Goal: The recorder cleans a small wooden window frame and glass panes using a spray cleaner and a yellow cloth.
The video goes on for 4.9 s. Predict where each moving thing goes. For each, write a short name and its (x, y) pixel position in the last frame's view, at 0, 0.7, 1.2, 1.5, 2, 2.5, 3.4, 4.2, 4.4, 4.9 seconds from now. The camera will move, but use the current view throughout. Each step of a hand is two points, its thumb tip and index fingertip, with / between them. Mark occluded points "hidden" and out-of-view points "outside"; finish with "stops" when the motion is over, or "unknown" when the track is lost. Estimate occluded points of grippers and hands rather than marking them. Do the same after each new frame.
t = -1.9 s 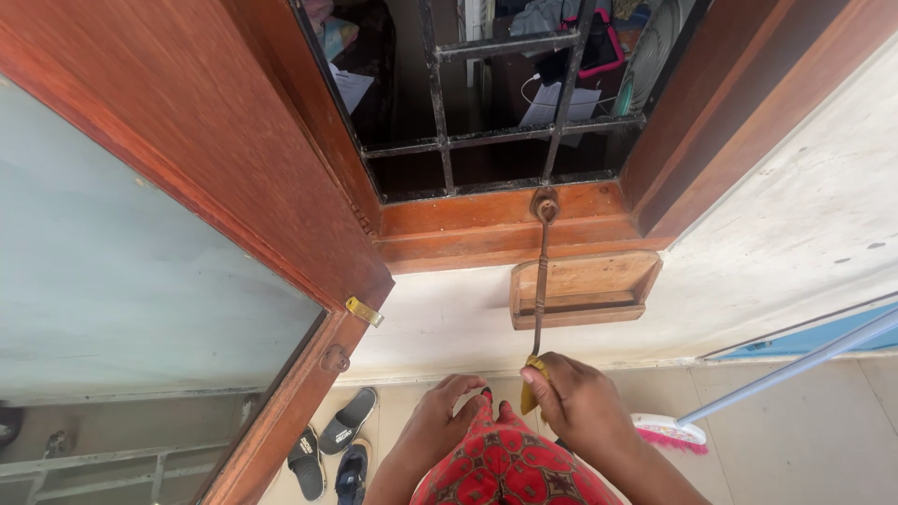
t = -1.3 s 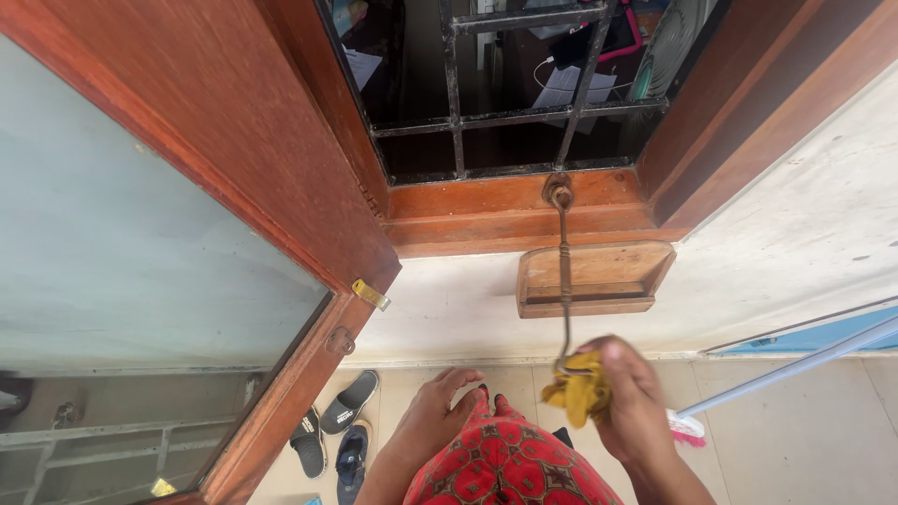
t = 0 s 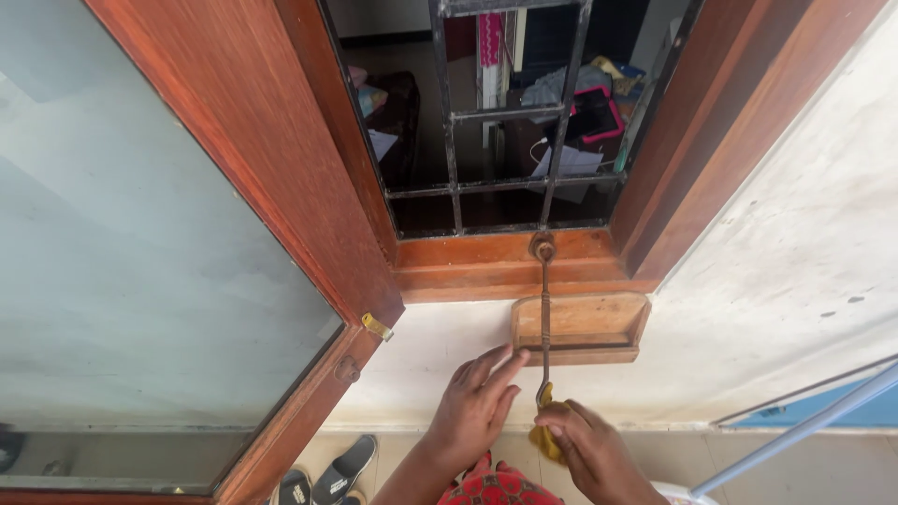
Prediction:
yellow cloth: (546, 435) (607, 356) (564, 310) (601, 358) (595, 396) (595, 399) (595, 381) (570, 418) (621, 338) (605, 237)
metal window stay hook: (546, 325) (494, 306) (480, 325) (473, 306) (559, 288) (462, 231) stops
left hand: (516, 390)/(521, 353) (495, 347)/(491, 325) (468, 385)/(459, 353) (465, 376)/(450, 322) (564, 345)/(584, 332) (454, 220)/(427, 187) (574, 389)/(555, 363) (557, 381)/(560, 371) (511, 302)/(506, 280) (482, 242)/(478, 228)
right hand: (558, 428)/(546, 419) (626, 348)/(615, 333) (573, 337)/(565, 312) (613, 354)/(605, 339) (611, 393)/(604, 377) (609, 394)/(602, 380) (625, 377)/(616, 359) (577, 394)/(575, 374) (618, 325)/(622, 314) (601, 270)/(612, 238)

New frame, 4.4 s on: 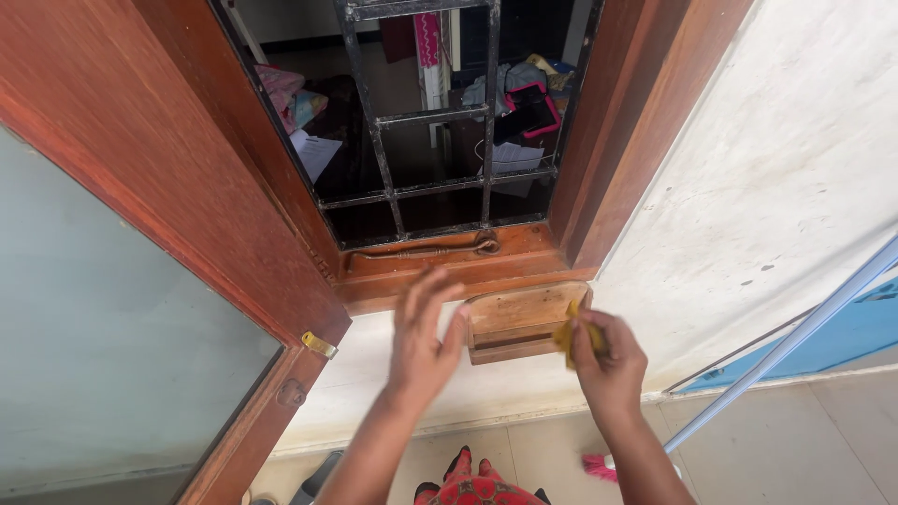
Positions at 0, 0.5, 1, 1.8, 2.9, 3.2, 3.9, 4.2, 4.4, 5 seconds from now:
yellow cloth: (575, 337) (555, 242) (542, 279) (530, 266) (533, 273) (528, 271) (502, 270) (545, 249) (546, 258) (541, 264)
left hand: (470, 311)/(464, 290) (439, 254)/(434, 241) (439, 255)/(433, 239) (435, 250)/(431, 236) (433, 252)/(428, 232) (436, 250)/(434, 230) stops
right hand: (571, 324)/(575, 314) (553, 273)/(561, 242) (555, 266)/(562, 248) (546, 258)/(555, 238) (554, 265)/(561, 245) (536, 259)/(543, 238) (512, 268)/(517, 245) (554, 258)/(562, 240) (555, 270)/(562, 236) (550, 266)/(568, 240)

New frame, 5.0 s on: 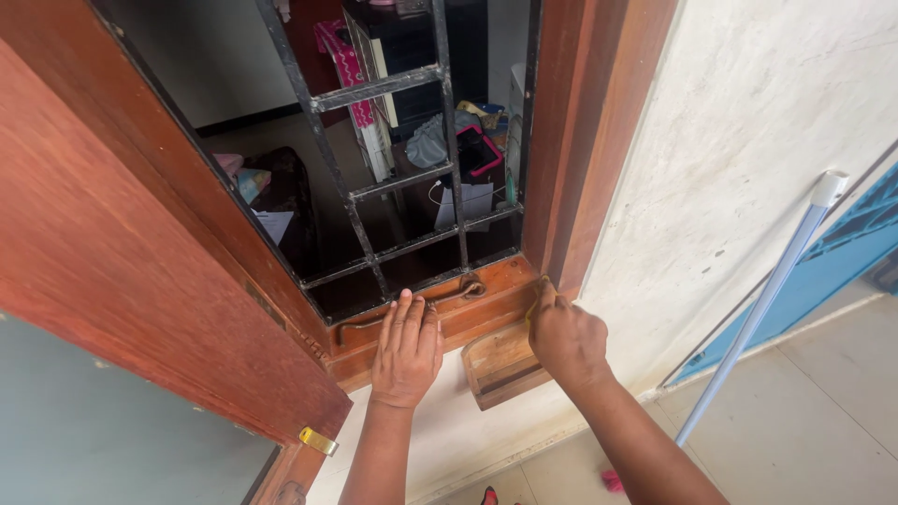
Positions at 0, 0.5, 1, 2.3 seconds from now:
yellow cloth: (533, 306) (540, 283) hidden (511, 356)
left hand: (435, 322)/(428, 306) (434, 322)/(427, 307) (435, 319)/(426, 304) (446, 375)/(442, 356)
right hand: (541, 306)/(550, 277) (548, 309)/(546, 274) (546, 308)/(548, 314) (523, 359)/(508, 342)

